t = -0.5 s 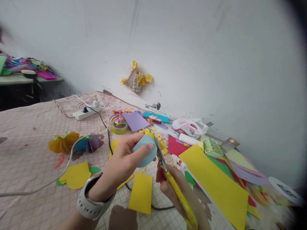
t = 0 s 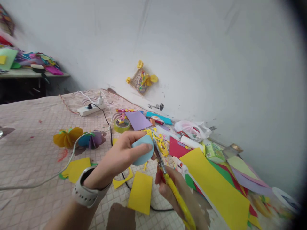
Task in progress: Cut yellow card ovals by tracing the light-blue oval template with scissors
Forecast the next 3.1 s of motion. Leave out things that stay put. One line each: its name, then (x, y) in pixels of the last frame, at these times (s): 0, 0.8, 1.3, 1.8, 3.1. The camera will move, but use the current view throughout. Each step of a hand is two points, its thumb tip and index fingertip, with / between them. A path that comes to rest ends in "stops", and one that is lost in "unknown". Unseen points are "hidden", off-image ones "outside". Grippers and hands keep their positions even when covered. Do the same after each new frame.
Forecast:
left hand: (155, 146)/(156, 156) (149, 149)/(151, 159) stops

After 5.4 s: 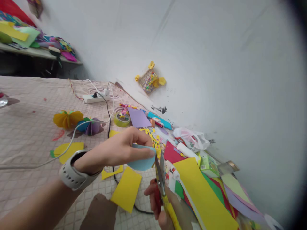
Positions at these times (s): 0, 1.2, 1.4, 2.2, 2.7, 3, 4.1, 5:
scissors with red and yellow handles: (164, 195) (170, 197) (170, 198) (170, 198) (170, 198) (186, 192) (153, 179) (149, 182)
light-blue oval template: (142, 158) (144, 168) (144, 168) (144, 168) (144, 168) (149, 172) hidden (98, 212)
left hand: (157, 155)/(145, 162) (160, 168)/(151, 173) (160, 167)/(151, 172) (159, 168)/(151, 173) (160, 169)/(151, 173) (165, 174)/(152, 178) unknown
right hand: (148, 213)/(142, 197) (161, 210)/(157, 209) (161, 214)/(156, 209) (161, 210)/(158, 211) (164, 213)/(160, 215) (176, 192)/(169, 200) (146, 183)/(150, 188) (148, 185)/(152, 184)

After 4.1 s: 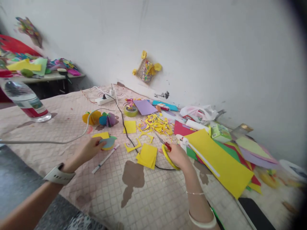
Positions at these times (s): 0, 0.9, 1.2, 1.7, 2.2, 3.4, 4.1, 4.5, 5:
scissors with red and yellow handles: (166, 147) (165, 152) stops
yellow card oval cutout: hidden (103, 138) (103, 138) (104, 136) (105, 136) (104, 134) (102, 137) (97, 139) (96, 138)
yellow card oval: (104, 141) (104, 141) (104, 141) (104, 141) (104, 141) (113, 126) (110, 134) (115, 131) (102, 137)
right hand: (161, 150)/(165, 153) (164, 154)/(167, 153) (166, 148)/(169, 147) (135, 147)/(135, 147) (109, 143)/(112, 143) (115, 129)/(116, 130) (111, 132)/(111, 133) (117, 133)/(117, 129) (109, 140)/(107, 137)

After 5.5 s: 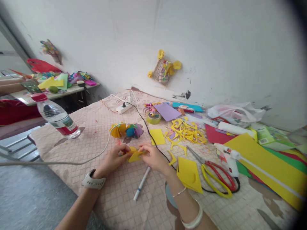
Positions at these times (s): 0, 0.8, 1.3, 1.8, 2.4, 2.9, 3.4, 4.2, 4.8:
small yellow card rectangle: (136, 156) (144, 143) (186, 183) (188, 171) (186, 167) (186, 158) (188, 153) (190, 144) (226, 129)
left hand: (131, 153)/(129, 156) (130, 151)/(128, 152) (124, 141)/(125, 145) (177, 143)/(176, 149) (181, 153)/(181, 156) (183, 150)/(183, 152) (186, 150)/(183, 150) unknown
right hand: (141, 154)/(140, 152) (148, 143)/(149, 140) (166, 136)/(169, 123) (188, 176)/(187, 159) (184, 158)/(187, 159) (191, 151)/(200, 160) (193, 146)/(193, 150) (190, 146)/(190, 148) (228, 133)/(232, 138)

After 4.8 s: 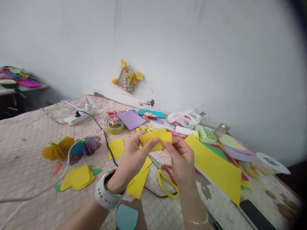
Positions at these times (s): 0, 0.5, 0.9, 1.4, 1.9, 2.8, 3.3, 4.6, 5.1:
small yellow card rectangle: (156, 140) (164, 151) (164, 152) (166, 153) (166, 154) (164, 155) (165, 157) (165, 158) (153, 157)
left hand: (158, 139)/(157, 140) (160, 144)/(157, 152) (157, 143)/(155, 151) (157, 143)/(154, 150) (152, 141)/(153, 151) (162, 146)/(157, 155) (162, 148)/(158, 155) (161, 148)/(158, 156) (158, 147)/(151, 157)
right hand: (164, 141)/(167, 146) (171, 145)/(173, 148) (171, 146)/(174, 150) (174, 146)/(174, 150) (174, 146)/(176, 151) (172, 147)/(175, 152) (174, 147)/(176, 154) (173, 149)/(177, 155) (162, 160)/(167, 165)

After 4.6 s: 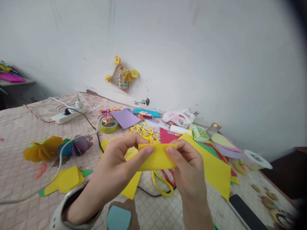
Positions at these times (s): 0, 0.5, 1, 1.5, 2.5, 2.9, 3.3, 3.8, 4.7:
small yellow card rectangle: (157, 157) (145, 155) (145, 156) (146, 156) (147, 157) (148, 157) (145, 157) (153, 150) (168, 144)
left hand: (154, 146)/(150, 154) (151, 145)/(143, 155) (151, 145)/(143, 155) (152, 146)/(146, 156) (153, 147)/(149, 156) (152, 147)/(147, 155) (153, 148)/(147, 158) (168, 161)/(161, 151) (160, 149)/(154, 154)
right hand: (166, 146)/(170, 153) (154, 159)/(160, 163) (156, 158)/(162, 163) (158, 158)/(163, 163) (159, 157)/(163, 162) (159, 157)/(164, 162) (157, 159)/(161, 163) (162, 152)/(165, 159) (174, 144)/(177, 150)

